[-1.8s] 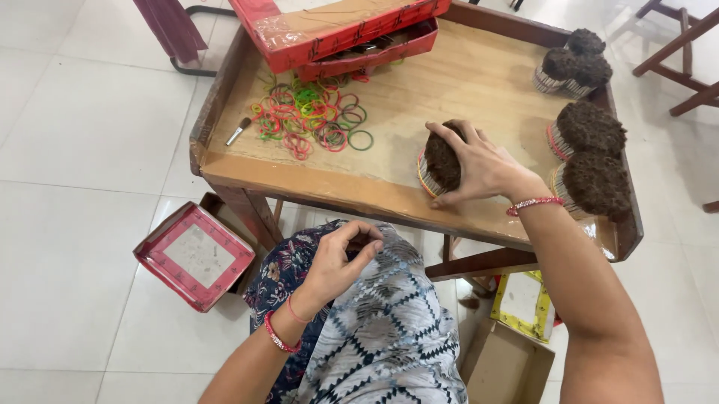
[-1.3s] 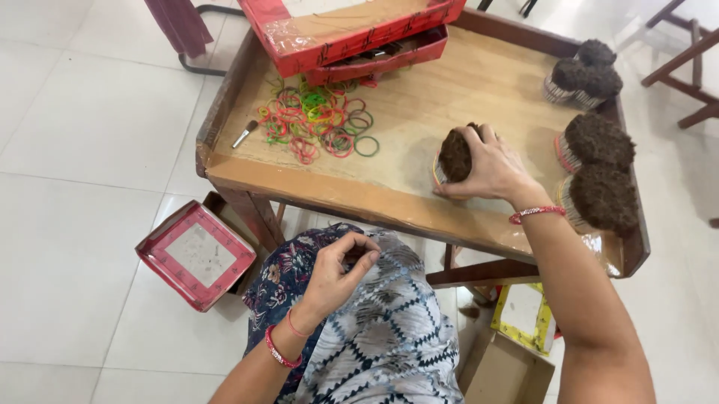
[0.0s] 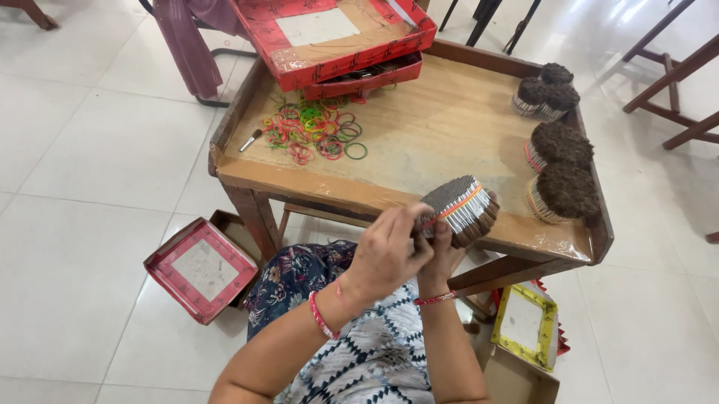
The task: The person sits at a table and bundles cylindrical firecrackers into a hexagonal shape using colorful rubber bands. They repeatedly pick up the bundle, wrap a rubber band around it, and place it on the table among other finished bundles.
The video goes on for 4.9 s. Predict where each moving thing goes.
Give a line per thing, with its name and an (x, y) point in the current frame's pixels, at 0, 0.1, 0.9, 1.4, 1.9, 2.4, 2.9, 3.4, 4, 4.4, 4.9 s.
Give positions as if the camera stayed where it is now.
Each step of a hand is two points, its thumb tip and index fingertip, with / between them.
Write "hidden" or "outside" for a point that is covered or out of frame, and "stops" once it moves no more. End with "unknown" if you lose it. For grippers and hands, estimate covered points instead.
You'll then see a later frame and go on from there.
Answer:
bundle of silver tubes with brown bristles: (461, 210) (464, 206) (497, 213) (460, 232) (446, 238) (413, 238) (396, 249) (393, 261) (458, 154) (451, 167) (454, 151)
pink rubber band: (453, 208) (459, 212) (416, 252) (372, 251) (353, 204) (379, 246) (370, 235) (385, 247) hidden hidden hidden
left hand: (424, 239)/(427, 210) (432, 271)/(436, 242) (363, 325)/(370, 310) (303, 248)/(308, 223) (351, 205)/(349, 174) (403, 298)/(377, 186) (394, 268)/(382, 200) (378, 219)/(383, 218) (361, 245)/(357, 249) (353, 260)/(351, 262) (335, 276)/(331, 275)
right hand: (446, 224)/(455, 212) (461, 222)/(452, 212) (536, 231)/(522, 191) (504, 265)/(443, 191) (480, 262)/(440, 198) (417, 300)/(447, 194) (370, 289)/(400, 225) (371, 302)/(393, 232) (450, 198)/(445, 128) (423, 168)/(442, 143) (433, 162)/(455, 119)

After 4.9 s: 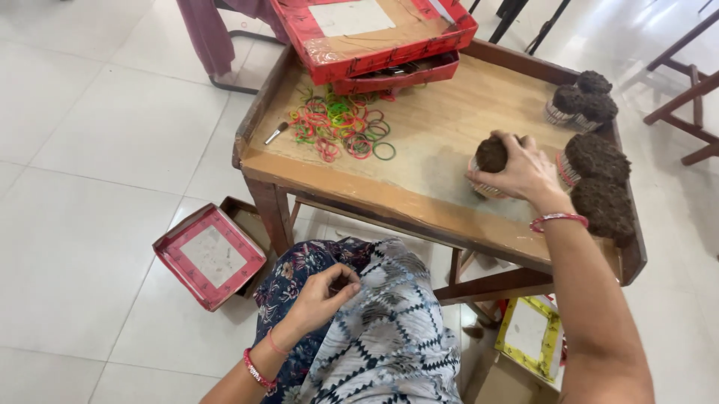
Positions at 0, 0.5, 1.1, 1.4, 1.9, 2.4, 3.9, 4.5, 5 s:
bundle of silver tubes with brown bristles: (492, 166) (481, 160) (474, 176) (479, 180) (483, 177) (482, 177) (478, 172) (492, 218) (467, 263)
single silver tube with brown bristles: hidden hidden (432, 164) (441, 171) (453, 180) hidden hidden hidden hidden
left hand: (358, 287)/(353, 285) (361, 284)/(358, 283) (429, 182)/(435, 166) (433, 176)/(435, 172) (453, 181)/(455, 173) (450, 186)/(455, 180) (440, 176)/(442, 169) (482, 268)/(475, 173) (460, 305)/(467, 222)
right hand: (470, 177)/(496, 132) (460, 184)/(477, 136) (466, 216)/(472, 136) (472, 217)/(481, 148) (473, 213)/(485, 144) (472, 209)/(485, 144) (467, 196)/(477, 145) (517, 229)/(496, 184) (512, 257)/(482, 225)

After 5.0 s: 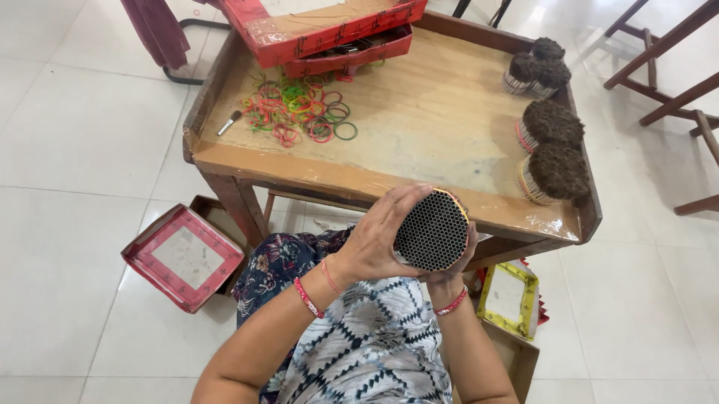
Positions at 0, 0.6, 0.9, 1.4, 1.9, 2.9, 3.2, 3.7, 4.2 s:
bundle of silver tubes with brown bristles: (433, 230) (420, 233) (418, 230) (418, 212) (422, 134) (446, 145) (466, 166) (424, 210) (426, 246)
pink rubber band: hidden hidden hidden hidden hidden hidden (318, 109) (354, 130) (371, 204)
left hand: (426, 270)/(422, 186) (422, 274)/(422, 199) (419, 270)/(419, 197) (417, 257)/(412, 176) (352, 208)/(346, 172) (329, 121)/(334, 113) (320, 125)/(322, 120) (350, 132)/(345, 112) (353, 201)/(359, 203)
right hand: (477, 221)/(447, 194) (464, 225)/(426, 199) (456, 220)/(425, 199) (453, 202)/(423, 180) (403, 160)/(420, 109) (429, 169)/(446, 116) (453, 179)/(462, 135) (462, 214)/(415, 171) (464, 239)/(408, 200)

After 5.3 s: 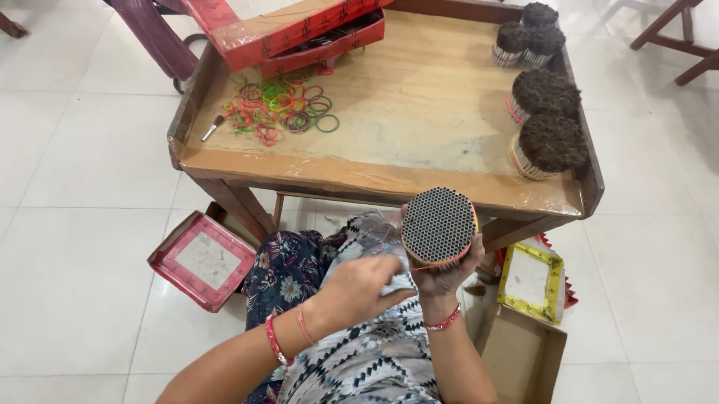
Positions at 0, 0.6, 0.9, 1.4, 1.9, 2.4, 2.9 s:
bundle of silver tubes with brown bristles: (439, 228) (504, 197) (452, 215) (412, 225) (378, 254) (441, 190) (430, 118)
pink rubber band: (400, 254) (390, 254) (345, 244) (375, 233) (367, 229) (437, 188) hidden
left hand: (409, 297)/(397, 253) (316, 332)/(318, 326) (252, 249)/(256, 217) (392, 282)/(364, 192) (379, 265)/(371, 196) (323, 203)/(334, 206) (335, 214)/(337, 212)
right hand: (479, 234)/(444, 197) (549, 208)/(523, 168) (498, 229)/(453, 178) (418, 259)/(425, 211) (356, 296)/(378, 230) (429, 235)/(443, 149) (420, 158)/(419, 95)

